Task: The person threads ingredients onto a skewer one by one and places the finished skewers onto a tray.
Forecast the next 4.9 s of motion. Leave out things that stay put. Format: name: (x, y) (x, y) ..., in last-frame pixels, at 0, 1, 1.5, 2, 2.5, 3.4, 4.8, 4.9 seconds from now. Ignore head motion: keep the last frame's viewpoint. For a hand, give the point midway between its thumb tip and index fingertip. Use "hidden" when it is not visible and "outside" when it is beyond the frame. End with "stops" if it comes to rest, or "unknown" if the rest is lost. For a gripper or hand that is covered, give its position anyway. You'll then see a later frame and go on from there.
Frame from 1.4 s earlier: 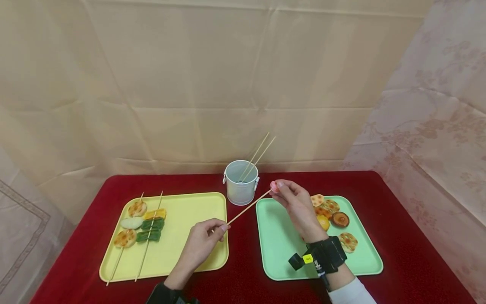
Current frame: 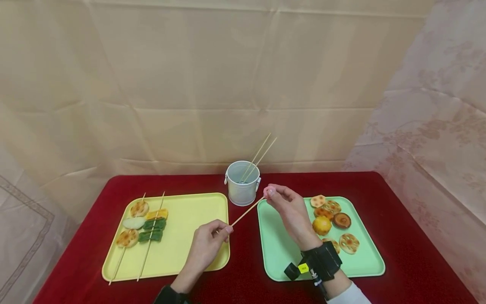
pink meatball: (269, 193) (257, 201) (246, 211) stops
pink meatball: hidden (306, 225) (306, 225) (306, 225) (306, 225) (306, 225) (283, 194) (282, 193)
right hand: (270, 188) (256, 199) (245, 209) (244, 210) (242, 213) (294, 209) (281, 189) (280, 189)

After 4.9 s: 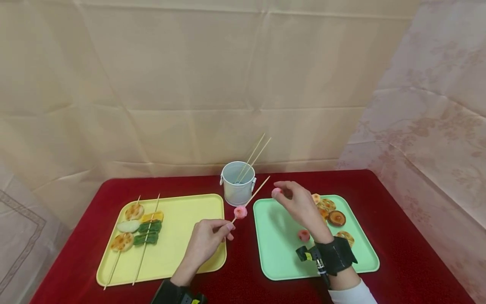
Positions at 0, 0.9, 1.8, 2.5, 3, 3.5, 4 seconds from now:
pink meatball: (277, 193) (281, 187) (281, 187) (279, 185) (275, 185) (268, 192) (255, 200)
right hand: (275, 189) (281, 183) (283, 181) (281, 181) (276, 183) (267, 189) (255, 199)

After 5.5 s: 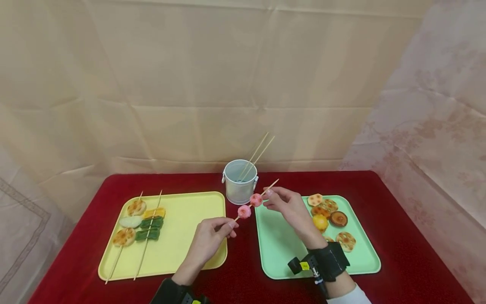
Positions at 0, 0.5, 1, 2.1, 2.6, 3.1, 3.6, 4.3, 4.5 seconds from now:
wooden skewer: (241, 215) (235, 216) (230, 219) (229, 219) (229, 220) (231, 218) (233, 220) stops
pink meatball: (244, 212) (237, 213) (231, 216) (229, 215) (231, 216) (234, 214) (235, 216) stops
pink meatball: (256, 200) (248, 201) (241, 202) (238, 202) (240, 203) (243, 200) (245, 203) stops
pink meatball: (305, 235) (305, 235) (305, 235) (304, 235) (303, 232) (288, 218) (274, 209) (273, 203) (270, 204)
left hand: (237, 225) (230, 226) (226, 230) (224, 230) (225, 231) (228, 229) (229, 231) stops
right hand: (265, 192) (283, 199) (292, 216) (304, 236) (307, 234) (286, 219) (272, 214) (269, 204) (265, 203)

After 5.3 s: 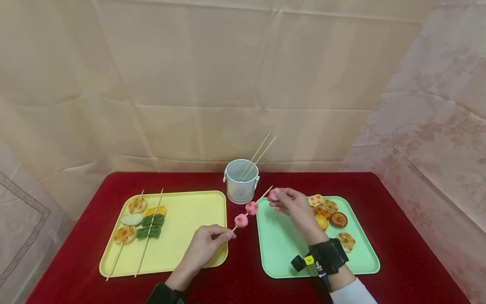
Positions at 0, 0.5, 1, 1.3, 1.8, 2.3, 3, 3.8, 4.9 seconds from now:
wooden skewer: (238, 225) (240, 229) (240, 232) (240, 232) (239, 231) (241, 230) (241, 230) (235, 229) (174, 231)
pink meatball: (241, 220) (243, 225) (244, 227) (243, 227) (243, 227) (245, 225) (245, 225) (237, 223) (176, 224)
pink meatball: (251, 208) (254, 213) (256, 216) (255, 216) (255, 215) (257, 212) (255, 212) (245, 208) (180, 209)
pink meatball: (273, 195) (279, 193) (279, 192) (278, 193) (277, 194) (272, 197) (263, 202) (251, 197) (183, 199)
left hand: (235, 235) (236, 239) (236, 242) (236, 242) (236, 240) (238, 239) (240, 240) (233, 240) (173, 245)
right hand: (274, 191) (282, 187) (282, 185) (281, 187) (279, 188) (274, 192) (262, 199) (268, 196) (272, 193)

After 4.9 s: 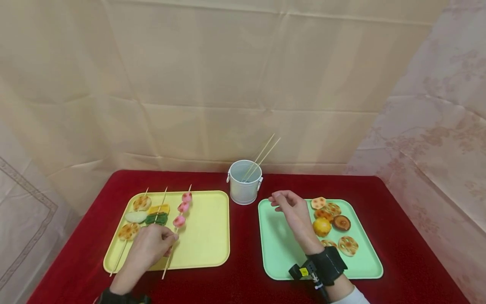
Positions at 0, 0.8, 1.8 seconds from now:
left hand: (176, 243) (172, 241) (216, 195)
right hand: (275, 194) (273, 196) (275, 177)

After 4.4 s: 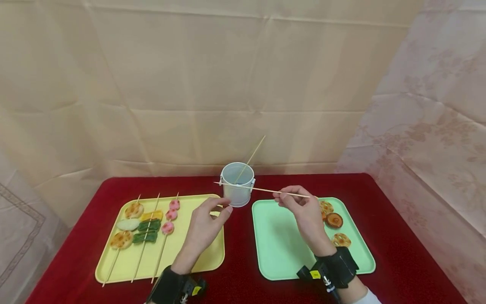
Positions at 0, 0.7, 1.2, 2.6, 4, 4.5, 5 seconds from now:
wooden skewer: (262, 189) (244, 206) (225, 202) (225, 199) (228, 215) stops
left hand: (231, 205) (240, 205) (230, 201) (232, 208) (231, 223) stops
right hand: (281, 192) (258, 209) (258, 212) (268, 208) (309, 202) (310, 203) (308, 197)

